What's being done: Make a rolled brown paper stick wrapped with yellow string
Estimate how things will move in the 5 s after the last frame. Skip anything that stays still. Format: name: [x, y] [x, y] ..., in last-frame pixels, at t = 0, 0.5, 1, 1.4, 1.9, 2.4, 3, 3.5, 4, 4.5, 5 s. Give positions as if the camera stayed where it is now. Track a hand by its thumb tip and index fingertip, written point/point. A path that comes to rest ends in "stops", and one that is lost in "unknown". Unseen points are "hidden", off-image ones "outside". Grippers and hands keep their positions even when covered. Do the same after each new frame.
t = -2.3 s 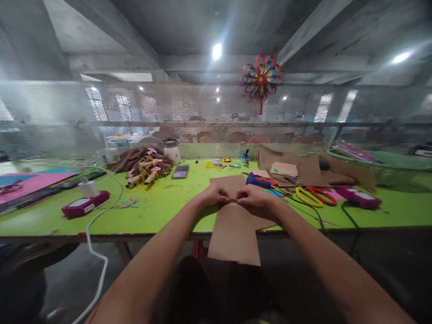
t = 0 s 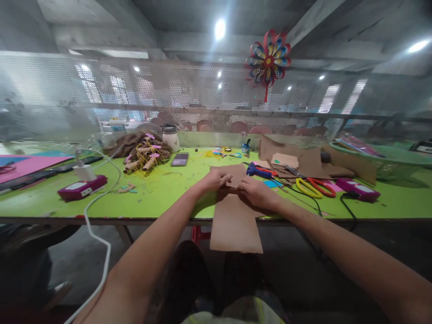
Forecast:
brown paper sheet with a curled end: [236, 221] [236, 213] [239, 210] [245, 211] [244, 209] [243, 209] [243, 213] [248, 208] [244, 201] [250, 213] [233, 199]
left hand: [232, 178]/[229, 186] [231, 179]/[226, 186] [232, 179]/[232, 182] [235, 180]/[235, 184] [235, 180]/[234, 184] [234, 180]/[234, 183] [236, 181]/[237, 183] [234, 179]/[229, 185] [230, 174]/[224, 181] [236, 179]/[236, 183] [232, 173]/[232, 178]
right hand: [240, 191]/[240, 193] [236, 181]/[234, 185] [239, 175]/[240, 184] [239, 178]/[240, 179] [239, 177]/[240, 178] [238, 177]/[238, 179] [238, 177]/[239, 181] [245, 172]/[246, 177] [247, 168]/[246, 176] [245, 182]/[236, 178] [247, 181]/[241, 180]

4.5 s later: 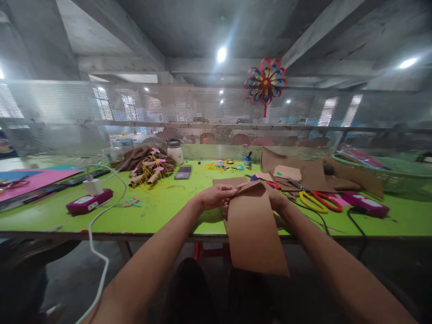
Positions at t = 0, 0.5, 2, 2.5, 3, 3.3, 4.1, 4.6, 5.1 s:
brown paper sheet with a curled end: [254, 229] [236, 214] [241, 229] [240, 228] [240, 229] [239, 231] [243, 230] [244, 227] [242, 224]
left hand: [239, 193]/[239, 198] [235, 187]/[235, 192] [226, 205]/[235, 206] [225, 203]/[235, 204] [228, 204]/[236, 205] [230, 205]/[235, 205] [238, 195]/[235, 203] [237, 195]/[238, 200] [237, 195]/[237, 200]

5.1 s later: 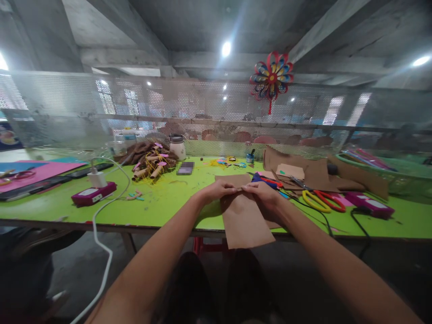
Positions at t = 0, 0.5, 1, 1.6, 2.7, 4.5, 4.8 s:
brown paper sheet with a curled end: [244, 220] [240, 220] [246, 221] [244, 216] [239, 212] hidden [299, 245]
flat brown paper sheet: [238, 182] [238, 182] [238, 182] [238, 182] [238, 182] [248, 204] [246, 202]
left hand: [240, 191]/[239, 196] [239, 192]/[233, 200] [239, 191]/[236, 197] [237, 190]/[236, 197] [234, 184]/[227, 192] [237, 201]/[235, 202] [227, 186]/[227, 186]
right hand: [243, 188]/[244, 194] [243, 190]/[243, 195] [244, 187]/[246, 193] [245, 187]/[250, 193] [249, 185]/[253, 189] unknown

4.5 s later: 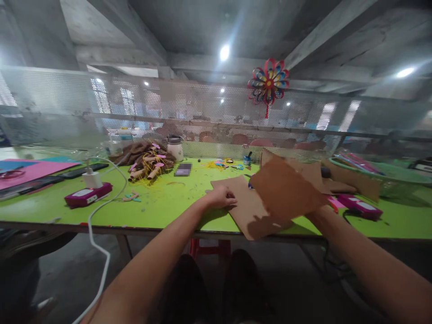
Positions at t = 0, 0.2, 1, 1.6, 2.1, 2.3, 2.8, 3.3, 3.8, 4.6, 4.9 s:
brown paper sheet with a curled end: hidden [295, 245] [234, 221] [239, 215] [231, 220] [228, 221] [234, 224] [236, 223] [237, 222] [237, 225] [243, 227]
flat brown paper sheet: [246, 205] [244, 204] [254, 209] [264, 214] [234, 203] [238, 185] stops
left hand: [235, 202]/[233, 203] [226, 187]/[225, 188] unknown

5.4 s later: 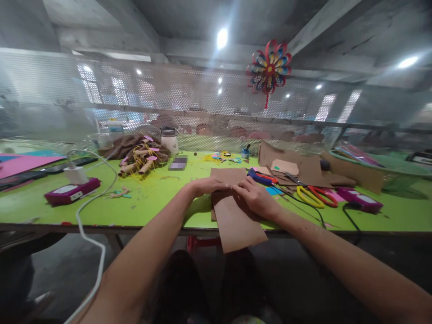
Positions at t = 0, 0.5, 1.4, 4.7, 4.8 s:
brown paper sheet with a curled end: [238, 222] [233, 216] [238, 214] [232, 219] [236, 220]
left hand: [233, 187]/[233, 194] [231, 187]/[229, 191] [232, 188]/[232, 190] [231, 196]/[230, 197] [231, 198]/[229, 198]
right hand: [239, 194]/[231, 189] [236, 184]/[236, 187] [234, 187]/[235, 190] [233, 198]/[232, 199] [235, 199]/[235, 199]

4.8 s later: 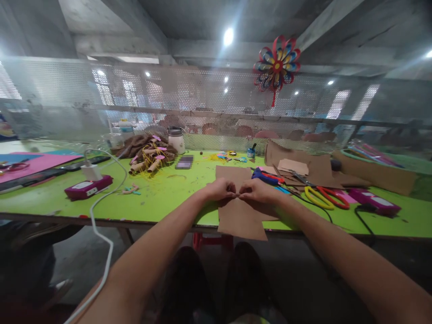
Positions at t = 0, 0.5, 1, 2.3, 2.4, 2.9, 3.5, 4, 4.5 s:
brown paper sheet with a curled end: [241, 219] [240, 217] [241, 214] [243, 216] [243, 216] [241, 218] [239, 207] [236, 210] [240, 210]
left hand: [236, 197]/[234, 197] [236, 196]/[236, 196] [233, 195]/[236, 197] [226, 195]/[235, 198] [225, 195]/[234, 197] [231, 195]/[233, 197] [232, 180]/[232, 188] [235, 184]/[229, 191] [238, 184]/[233, 191]
right hand: [240, 197]/[240, 198] [240, 194]/[243, 198] [248, 198]/[246, 199] [260, 200]/[252, 201] [260, 201]/[253, 201] [251, 200]/[250, 201] [242, 185]/[238, 188] [241, 186]/[239, 187] [244, 181]/[244, 189]

